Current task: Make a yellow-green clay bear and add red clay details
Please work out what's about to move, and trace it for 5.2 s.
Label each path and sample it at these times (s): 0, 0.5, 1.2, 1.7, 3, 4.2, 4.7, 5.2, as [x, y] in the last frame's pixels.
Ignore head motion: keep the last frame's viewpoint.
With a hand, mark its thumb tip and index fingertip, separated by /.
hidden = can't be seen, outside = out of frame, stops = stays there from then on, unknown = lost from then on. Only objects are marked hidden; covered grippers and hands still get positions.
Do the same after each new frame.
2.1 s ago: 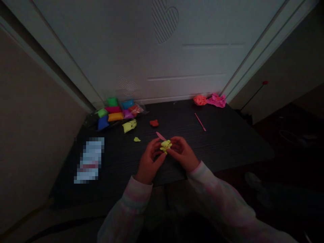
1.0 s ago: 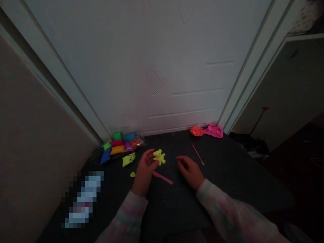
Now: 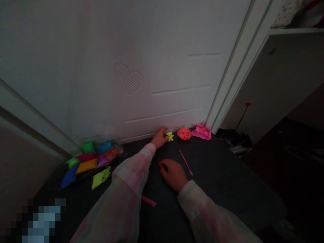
pink plastic clay knife: [147, 200] [147, 200] [147, 200] [138, 199] [165, 169] stops
red clay lump: [130, 170] [130, 170] [130, 170] [130, 170] [130, 170] [130, 170] [125, 166] [130, 165]
left hand: [169, 140]/[168, 129] [169, 140]/[169, 131] [146, 139]/[147, 135] [113, 179]/[116, 173] [90, 180]/[97, 174] [102, 199]/[110, 192] [102, 200]/[113, 186] [111, 198]/[118, 183]
right hand: [161, 166]/[157, 167] [161, 166]/[157, 166] [161, 167]/[158, 166] [145, 202]/[144, 190] [127, 169]/[134, 174] [146, 166]/[145, 163] [130, 172]/[126, 161] [129, 165]/[130, 161]

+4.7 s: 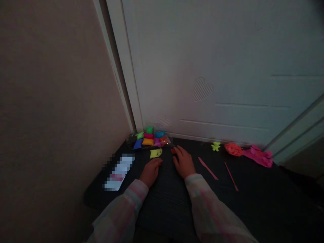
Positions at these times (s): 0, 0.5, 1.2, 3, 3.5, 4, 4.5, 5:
red clay lump: [174, 151] [178, 153] [184, 156] hidden hidden hidden [201, 154] [178, 162]
left hand: [157, 166]/[164, 161] [162, 168]/[167, 161] [158, 166]/[162, 165] [165, 143]/[172, 138] [186, 149]/[188, 147] [196, 159]/[197, 151] [182, 152]/[183, 149] [170, 147]/[173, 142]
right hand: [177, 157]/[175, 148] [179, 152]/[177, 150] [190, 152]/[187, 154] unknown

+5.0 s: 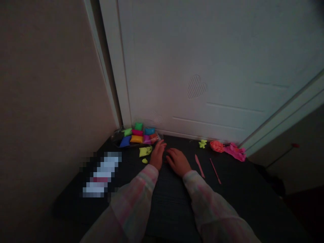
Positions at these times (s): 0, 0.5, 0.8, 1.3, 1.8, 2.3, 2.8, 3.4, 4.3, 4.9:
red clay lump: [169, 160] [172, 163] [171, 169] [173, 170] [175, 170] hidden hidden hidden hidden hidden
left hand: [162, 145]/[164, 140] [163, 146]/[165, 143] [162, 145]/[165, 142] [160, 145]/[162, 140] [160, 144]/[164, 141] [160, 144]/[164, 142] [159, 143]/[164, 142] [156, 142]/[163, 142] stops
right hand: [169, 158]/[166, 152] [168, 160]/[167, 157] [170, 156]/[168, 154] [164, 156]/[163, 149] [177, 150]/[177, 146] [171, 155]/[176, 147] [171, 162]/[173, 152] [165, 173]/[164, 161] [170, 168]/[171, 157] [160, 187]/[160, 166]

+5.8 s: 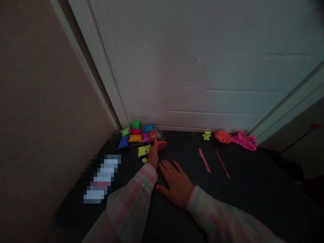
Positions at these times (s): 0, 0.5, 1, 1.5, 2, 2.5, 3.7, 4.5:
pink plastic clay knife: [205, 161] [205, 161] [205, 161] [205, 161] [205, 161] hidden [180, 151] [183, 160]
red clay lump: hidden hidden [163, 169] [164, 167] [164, 167] [180, 164] [174, 153] [175, 156]
left hand: [155, 139]/[165, 144] [155, 139]/[166, 144] [155, 139]/[166, 144] [155, 139]/[166, 144] [156, 139]/[166, 144] [168, 152]/[172, 146] [173, 157]/[173, 155] [173, 157]/[173, 156]
right hand: [159, 180]/[160, 161] [157, 181]/[159, 161] [159, 177]/[162, 159] [161, 172]/[165, 156] [161, 171]/[165, 155] [185, 145]/[188, 139] [182, 152]/[180, 150] [184, 161]/[183, 158]

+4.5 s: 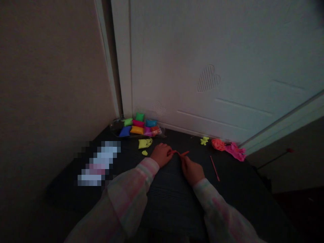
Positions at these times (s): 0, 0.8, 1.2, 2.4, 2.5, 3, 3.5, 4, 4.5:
pink plastic clay knife: [182, 157] [182, 162] [197, 152] [200, 158] stops
red clay lump: [174, 153] [171, 149] [170, 145] [176, 152] stops
left hand: [172, 153]/[171, 153] [170, 151]/[171, 149] [171, 148]/[172, 145] [177, 153]/[176, 150] [177, 153]/[176, 150] [177, 154]/[175, 153] [177, 154]/[176, 152] [176, 151]/[176, 148] [178, 153]/[176, 147]
right hand: [181, 159]/[180, 156] [184, 165]/[181, 159] [196, 159]/[195, 151] [170, 160]/[177, 145] [170, 159]/[177, 146] [171, 157]/[174, 150] [177, 153]/[175, 153] [177, 152]/[176, 149] [177, 153]/[175, 152]

